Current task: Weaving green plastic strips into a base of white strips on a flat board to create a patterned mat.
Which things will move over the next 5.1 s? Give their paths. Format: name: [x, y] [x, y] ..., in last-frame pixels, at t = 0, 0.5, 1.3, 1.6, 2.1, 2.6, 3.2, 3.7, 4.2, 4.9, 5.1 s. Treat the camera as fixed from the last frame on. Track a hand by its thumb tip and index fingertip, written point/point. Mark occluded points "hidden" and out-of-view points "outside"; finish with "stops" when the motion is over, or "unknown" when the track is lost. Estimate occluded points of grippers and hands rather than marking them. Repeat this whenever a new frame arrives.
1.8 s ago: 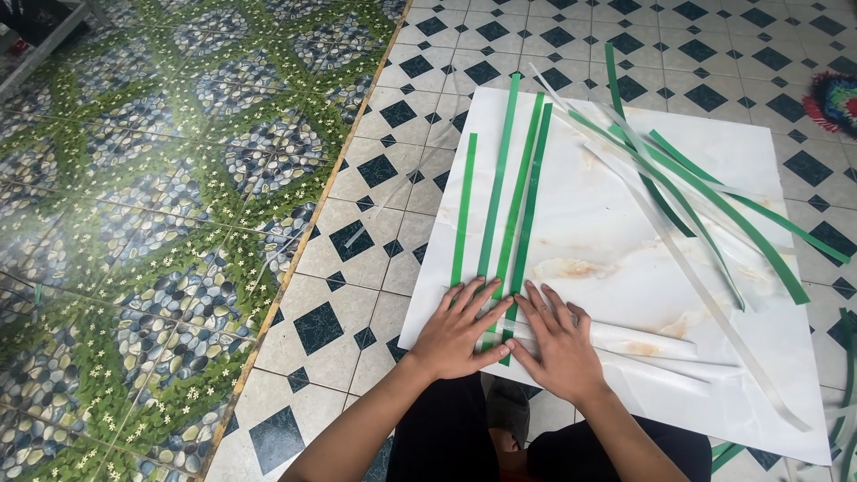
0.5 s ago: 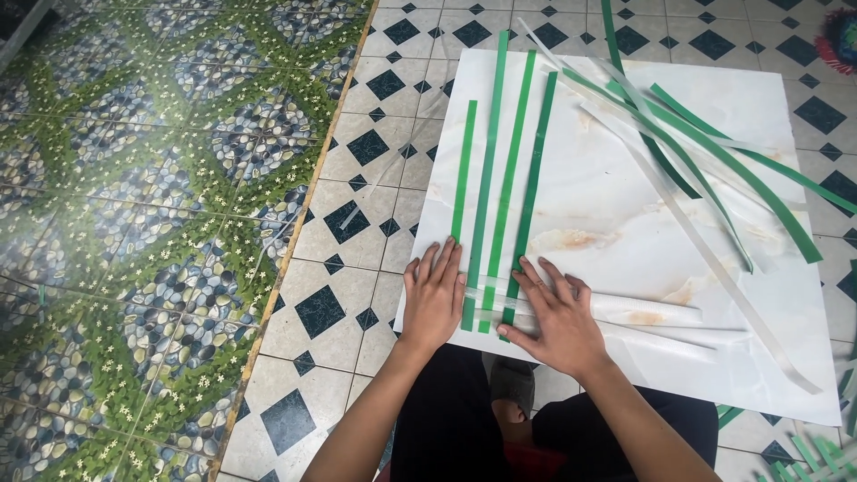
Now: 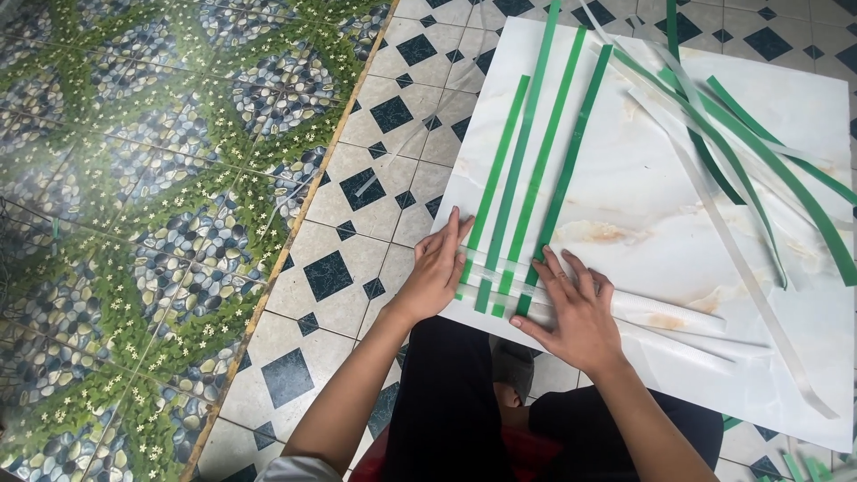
dark green strip: [565, 175] [554, 177] [551, 177] [551, 180] [554, 180] [557, 185] [553, 185] [553, 186] [549, 178] [543, 177] [553, 176]
translucent white strip: [619, 297] [615, 297] [615, 295] [614, 295] [613, 296] [614, 297] [610, 294] [610, 290] [598, 282] stops
translucent white strip: [627, 329] [622, 326] [625, 325] [625, 327] [623, 326] [626, 330] [614, 327] [612, 326] stops
translucent white strip: [627, 337] [626, 336] [628, 334] [628, 335] [626, 334] [629, 336] [619, 334] [617, 333] [613, 330] stops
left hand: [460, 255]/[457, 209] [448, 285]/[471, 239] [462, 287]/[480, 255] [463, 297]/[484, 257] [481, 301]/[487, 255] [476, 290]/[482, 249] [487, 300]/[478, 233] [480, 307]/[484, 237] [484, 307]/[484, 239] stops
right hand: [511, 318]/[535, 265] [512, 315]/[531, 263] [528, 311]/[532, 260] [524, 314]/[530, 261] [517, 312]/[528, 259] [517, 305]/[531, 258] [510, 319]/[532, 263] [508, 316]/[523, 269] [509, 315]/[524, 267] stops

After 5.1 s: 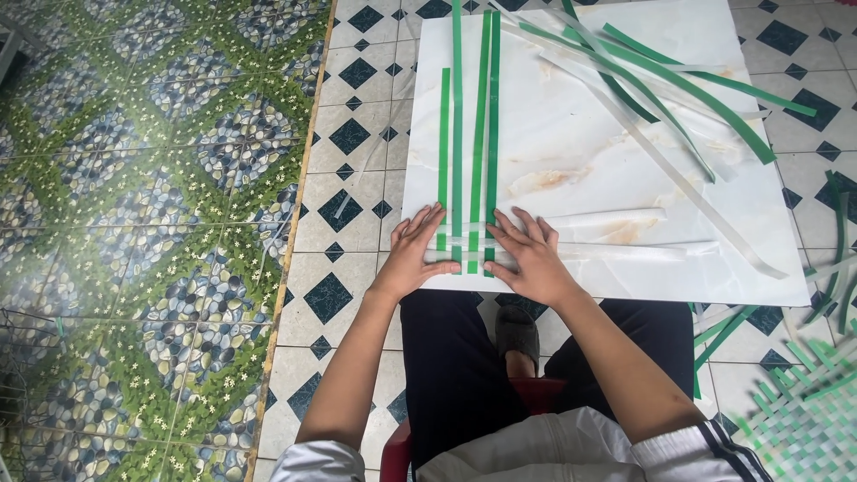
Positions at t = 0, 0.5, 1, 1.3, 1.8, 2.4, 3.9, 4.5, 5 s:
translucent white strip: [557, 222] [556, 222] [557, 219] [561, 220] [547, 220] [538, 222] stops
translucent white strip: [568, 250] [567, 251] [568, 250] [573, 248] [578, 246] [546, 241] stops
translucent white strip: [570, 254] [571, 254] [571, 253] [574, 252] [577, 252] [546, 252] [571, 268] [578, 261] [585, 259]
left hand: [465, 270]/[445, 212] [465, 270]/[446, 211] [465, 268]/[439, 206] [459, 248]/[432, 198] [455, 244]/[434, 199] [454, 243]/[432, 199] [521, 288]/[517, 258] [450, 262]/[439, 241] [437, 250]/[434, 226]
right hand: [486, 264]/[486, 227] [484, 262]/[487, 226] [480, 262]/[489, 227] [484, 261]/[496, 226] [487, 261]/[499, 227] [553, 249]/[555, 230] [617, 249]/[621, 232] [522, 266]/[515, 259] [512, 251]/[506, 241]

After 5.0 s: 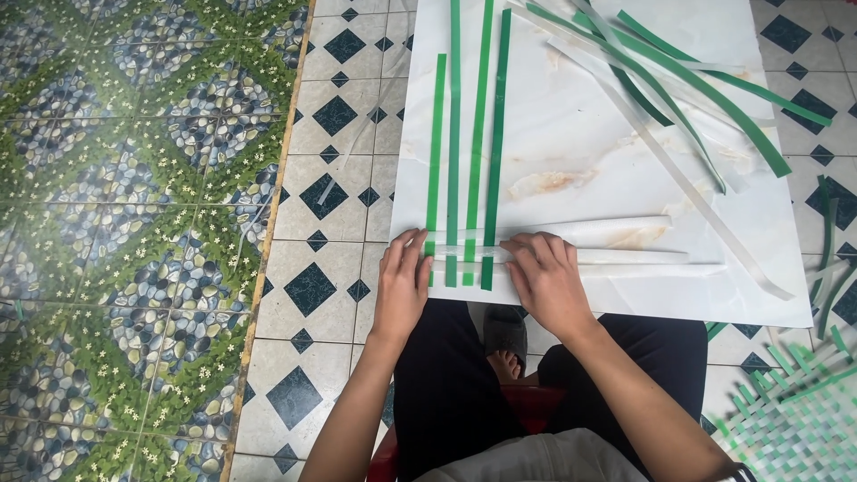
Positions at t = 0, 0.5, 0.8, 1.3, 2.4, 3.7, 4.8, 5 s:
translucent white strip: [549, 253] [552, 253] [552, 252] [553, 252] [591, 278] stops
left hand: [430, 258]/[428, 233] [433, 258]/[428, 244] [435, 258]/[430, 250] [433, 259]/[428, 255] outside [410, 331]/[429, 317] unknown
right hand: [512, 262]/[505, 251] [507, 262]/[501, 248] [505, 262]/[501, 248] [507, 263]/[501, 249] [537, 251]/[530, 236] [541, 249]/[536, 233] stops

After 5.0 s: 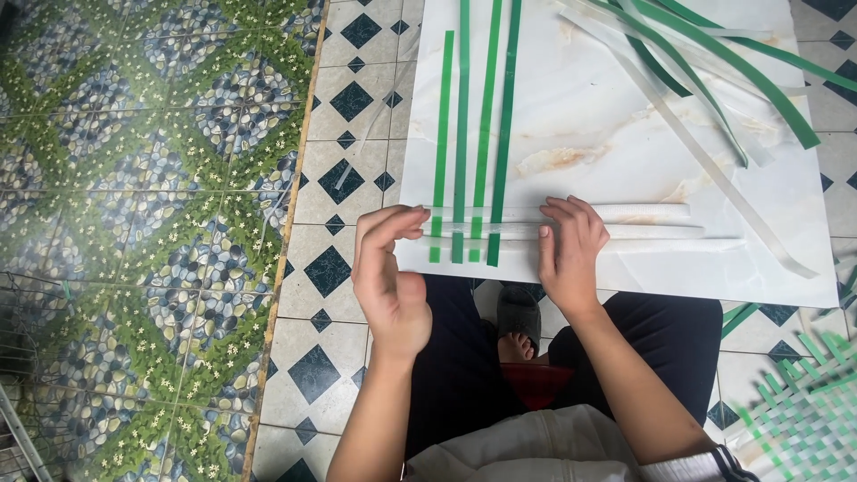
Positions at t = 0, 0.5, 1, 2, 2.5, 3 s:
long curved green strip: [679, 59] [679, 59] [679, 59] [669, 33] [575, 91] [591, 52]
left hand: [398, 304]/[422, 224] [489, 238]/[460, 200] [502, 238]/[502, 203] [505, 235]/[507, 196] [503, 237]/[502, 200] [500, 236]/[494, 197]
right hand: [546, 227]/[540, 212] [508, 242]/[505, 236] [512, 238]/[503, 229] [778, 147]/[778, 154] [601, 260]/[594, 258] [596, 215]/[575, 231]

